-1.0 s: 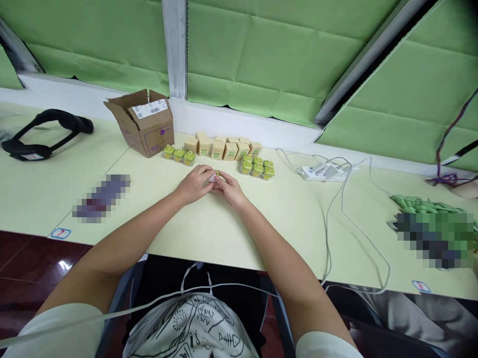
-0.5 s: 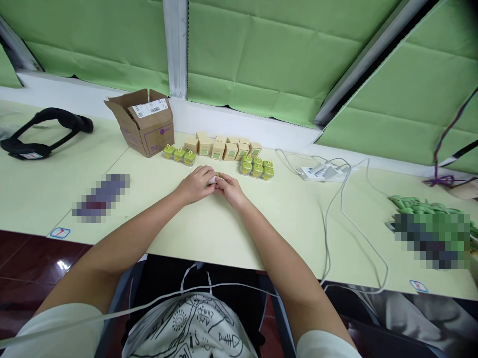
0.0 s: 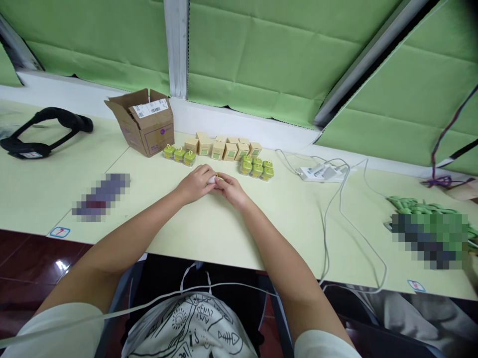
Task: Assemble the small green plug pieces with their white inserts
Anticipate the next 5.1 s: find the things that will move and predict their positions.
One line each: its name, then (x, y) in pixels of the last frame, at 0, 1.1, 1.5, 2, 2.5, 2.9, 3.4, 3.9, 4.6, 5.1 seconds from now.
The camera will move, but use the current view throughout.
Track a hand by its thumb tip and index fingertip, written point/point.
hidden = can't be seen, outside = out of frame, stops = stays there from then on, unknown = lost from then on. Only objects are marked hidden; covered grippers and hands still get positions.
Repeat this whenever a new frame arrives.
right hand: (213, 178)/(211, 175) (214, 177)/(211, 174) (215, 177)/(213, 176) (216, 177)/(214, 172) (220, 174)/(221, 174) (224, 173)/(225, 174) (224, 174)/(224, 175) (224, 173)/(223, 175) (217, 173)/(217, 177) (212, 174)/(215, 179)

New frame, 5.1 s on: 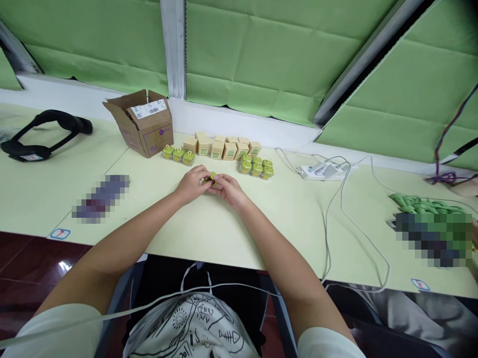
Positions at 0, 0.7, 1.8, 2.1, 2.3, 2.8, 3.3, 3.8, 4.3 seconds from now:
green plastic cap: (212, 177) (214, 176) (212, 177) (213, 178) (213, 178) (213, 178) (214, 177) (228, 171) (226, 181)
left hand: (210, 180)/(212, 182) (210, 178)/(211, 183) (207, 181)/(206, 185) (209, 181)/(209, 184) (209, 181)/(210, 184) (208, 184)/(209, 184) (212, 181)/(211, 181) (204, 176)/(204, 177) (196, 182)/(199, 183)
right hand: (212, 174)/(215, 179) (211, 176)/(213, 176) (211, 178)/(208, 176) (212, 177)/(213, 174) (213, 177)/(213, 174) (214, 177)/(212, 177) (214, 174)/(214, 176) (230, 169)/(227, 170) (228, 174)/(228, 176)

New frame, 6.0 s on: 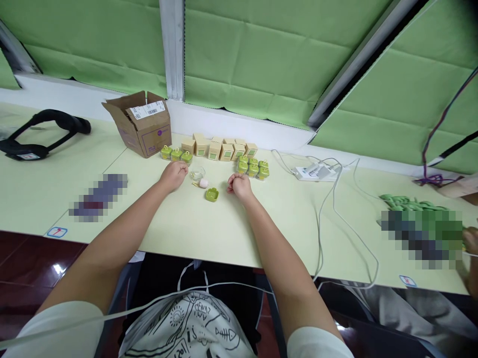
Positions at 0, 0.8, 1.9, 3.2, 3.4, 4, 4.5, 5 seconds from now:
small yellow ring pin: (195, 184) (195, 183) (195, 182) (206, 181) (208, 181) (211, 180) (214, 175) (214, 175)
left hand: (183, 172)/(184, 176) (191, 182)/(195, 182) (190, 185)/(194, 184) (206, 185)/(208, 184) (209, 183)/(210, 182) (209, 180)/(211, 179) stops
right hand: (231, 183)/(230, 181) (230, 186)/(225, 185) (228, 187)/(224, 186) (207, 180)/(208, 185) (209, 179)/(210, 184) (211, 179)/(212, 182) stops

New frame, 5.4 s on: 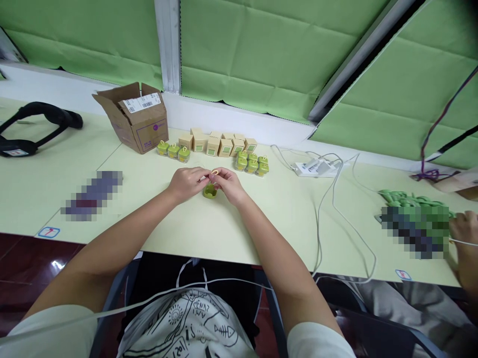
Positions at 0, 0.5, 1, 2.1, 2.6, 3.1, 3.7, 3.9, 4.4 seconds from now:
left hand: (208, 176)/(211, 176) (209, 178)/(213, 175) (205, 177)/(211, 172) (210, 176)/(211, 175) (207, 177)/(210, 176) (206, 177)/(210, 178) (207, 177)/(210, 176) (207, 180)/(209, 176) (207, 199)/(212, 191)
right hand: (208, 175)/(212, 177) (211, 173)/(214, 173) (208, 176)/(211, 178) (212, 178)/(211, 177) (212, 178)/(211, 177) (211, 179)/(208, 178) (212, 178)/(209, 178) (214, 177)/(211, 177) (221, 173)/(219, 175)

